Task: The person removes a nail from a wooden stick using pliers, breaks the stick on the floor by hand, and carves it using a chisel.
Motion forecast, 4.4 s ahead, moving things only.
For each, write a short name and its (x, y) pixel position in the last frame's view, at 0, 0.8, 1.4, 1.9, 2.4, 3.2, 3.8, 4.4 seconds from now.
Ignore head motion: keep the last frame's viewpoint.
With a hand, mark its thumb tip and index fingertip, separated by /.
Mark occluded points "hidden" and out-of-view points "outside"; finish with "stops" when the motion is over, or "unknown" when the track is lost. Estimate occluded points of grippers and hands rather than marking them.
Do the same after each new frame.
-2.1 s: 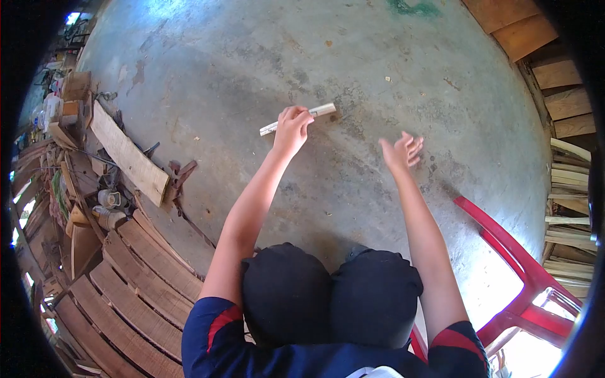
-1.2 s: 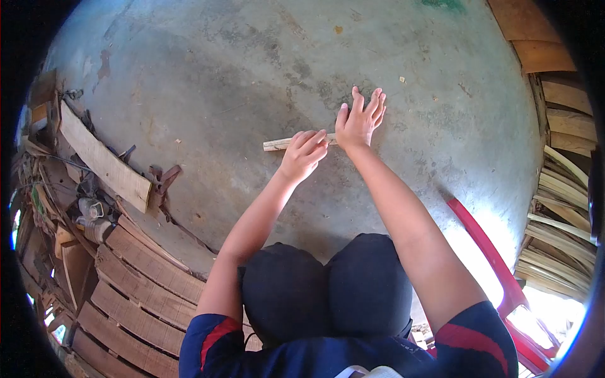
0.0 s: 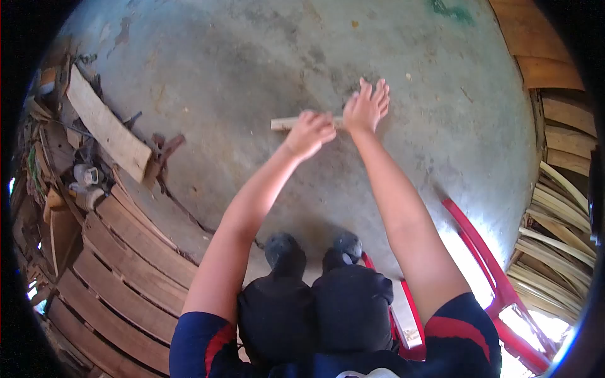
short wooden stick: (310, 124) outside outside outside outside outside outside outside
left hand: (326, 131)/(329, 131) outside outside outside outside outside outside outside
right hand: (354, 94)/(365, 79) (415, 363)/(419, 356) outside outside outside outside outside outside

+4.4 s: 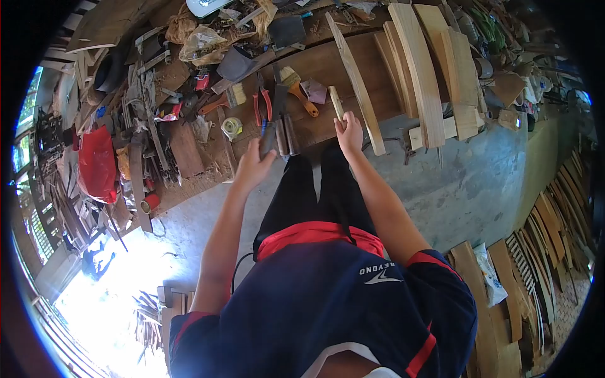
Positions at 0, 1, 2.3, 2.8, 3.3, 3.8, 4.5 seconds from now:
wooden-handled chisel: (267, 144) (320, 119) hidden (341, 131) (343, 130) (343, 126) (347, 124)
long curved wooden slat: (357, 82) (357, 82) (357, 82) (357, 82) (354, 82) (333, 75) (307, 171)
left hand: (274, 151)/(264, 145) (312, 134)/(311, 115) (348, 131)/(338, 118) (277, 139)/(278, 139) (358, 80)/(358, 79) (335, 86)/(343, 72) (290, 194)/(277, 169)
right hand: (336, 119)/(344, 120) (337, 116)/(343, 113) (340, 103)/(332, 105) (336, 107)/(337, 113) (339, 105)/(338, 112) (339, 104)/(341, 111) (347, 105)/(347, 109)

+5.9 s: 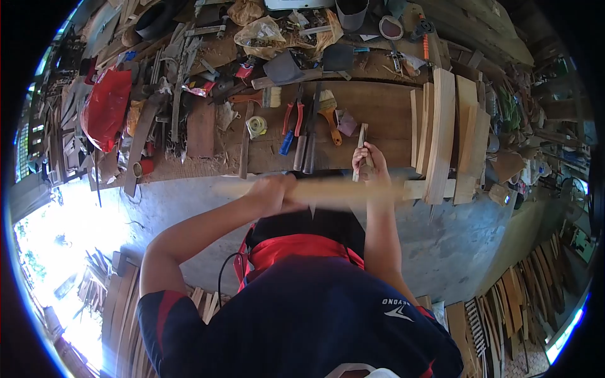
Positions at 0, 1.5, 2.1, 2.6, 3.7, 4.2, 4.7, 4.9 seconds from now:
short wooden stick: (361, 144) (367, 138) (365, 138) (363, 149) (370, 125) (342, 129) (383, 129) (386, 130)
wooden-handled chisel: (367, 163) (356, 165) (358, 164) (367, 170) (403, 183) (429, 203) (447, 178) (462, 168)
long curved wooden slat: (310, 192) (308, 200) (320, 221) (315, 132) (322, 115) stops
left hand: (305, 207)/(289, 188) (290, 213)/(277, 190) (298, 233)/(293, 205) (303, 162)/(288, 153) (359, 138)/(355, 137) (345, 132)/(348, 135) (377, 134)/(382, 129) (380, 132)/(387, 128)
right hand: (364, 141)/(364, 147) (360, 142)/(360, 150) (361, 141)/(361, 149) (367, 146)/(365, 150) (410, 170)/(409, 184) (436, 199)/(429, 187) (434, 162)/(438, 168) (468, 150)/(468, 161)

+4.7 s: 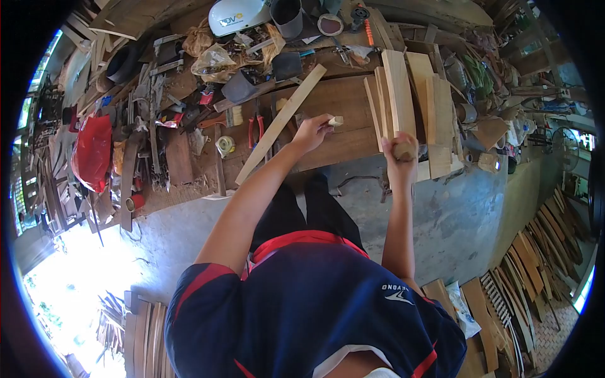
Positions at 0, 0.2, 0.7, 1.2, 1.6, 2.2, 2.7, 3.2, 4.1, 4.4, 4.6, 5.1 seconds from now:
short wooden stick: (335, 121) (341, 122) (342, 123) (340, 122) (336, 121) (338, 120) (338, 120) (327, 134) (291, 118) (309, 121) (332, 131) (342, 125)
wooden-handled chisel: (402, 150) (408, 135) (386, 111) (381, 113) (373, 110) (371, 110) (372, 108) (370, 121) (396, 166) (378, 147) (364, 142) (360, 129)
left hand: (330, 127)/(334, 121) (335, 125)/(340, 119) (333, 126)/(342, 119) (331, 125)/(341, 117) (332, 124)/(339, 117) (334, 124)/(339, 116) (334, 124)/(339, 115) (325, 132)/(333, 124) (290, 120)/(292, 112) (298, 124)/(309, 115) (316, 126)/(329, 123) (340, 132)/(343, 115)
right hand: (384, 139)/(391, 143) (409, 115)/(414, 126) (387, 82)/(394, 100) (386, 83)/(391, 100) (381, 89)/(382, 96) (364, 86)/(366, 101) (359, 87)/(363, 103) (347, 105)/(350, 121) (415, 146)/(409, 157) (347, 138)/(355, 124) (335, 134)/(345, 116) (337, 127)/(345, 120)

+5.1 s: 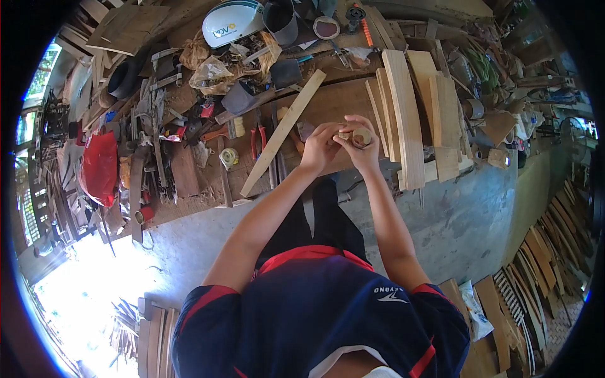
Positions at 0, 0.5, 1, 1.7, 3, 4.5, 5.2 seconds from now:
short wooden stick: (342, 134) (341, 127) (343, 127) (341, 126) (343, 124) (339, 124) (348, 122)
wooden-handled chisel: (360, 138) (396, 145) (383, 132) (374, 128) (374, 127) (352, 121) (362, 116)
left hand: (341, 141)/(342, 124) (338, 131)/(344, 124) (341, 129)/(344, 123) (341, 129)/(344, 121) (342, 125)/(346, 119) (333, 128)/(344, 119) (340, 130)/(347, 120)
right hand: (337, 137)/(344, 129) (409, 125)/(403, 136) (393, 111)/(393, 130) (372, 109)/(371, 124) (372, 108)/(371, 126) (361, 122)/(363, 135) (376, 116)/(373, 130)

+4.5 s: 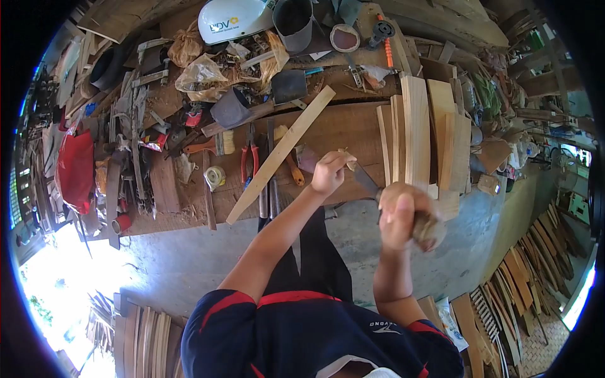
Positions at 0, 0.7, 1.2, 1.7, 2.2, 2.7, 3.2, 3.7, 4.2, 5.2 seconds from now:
short wooden stick: (348, 161) (358, 160) (359, 155) (362, 158) (355, 164) (355, 162) (361, 157) (362, 167) (363, 177) (363, 177)
wooden-handled chisel: (389, 200) (403, 199) (414, 219) (403, 195) (394, 191) (401, 205) (401, 192) (391, 205) (362, 213) (320, 204)
left hand: (341, 165)/(356, 158) (348, 167)/(359, 159) (349, 162)/(362, 155) (353, 162)/(364, 154) (351, 164)/(364, 157) (349, 165)/(361, 158) (351, 178)/(354, 143) (419, 224)/(434, 202) (395, 203)/(383, 204) (355, 169)/(333, 180)
right hand: (401, 208)/(396, 219) (424, 210)/(411, 217) (437, 248)/(429, 247) (421, 218)/(416, 221) (414, 212)/(408, 217) (406, 219)/(408, 231) (396, 189)/(401, 205) (362, 192)/(366, 184) unknown

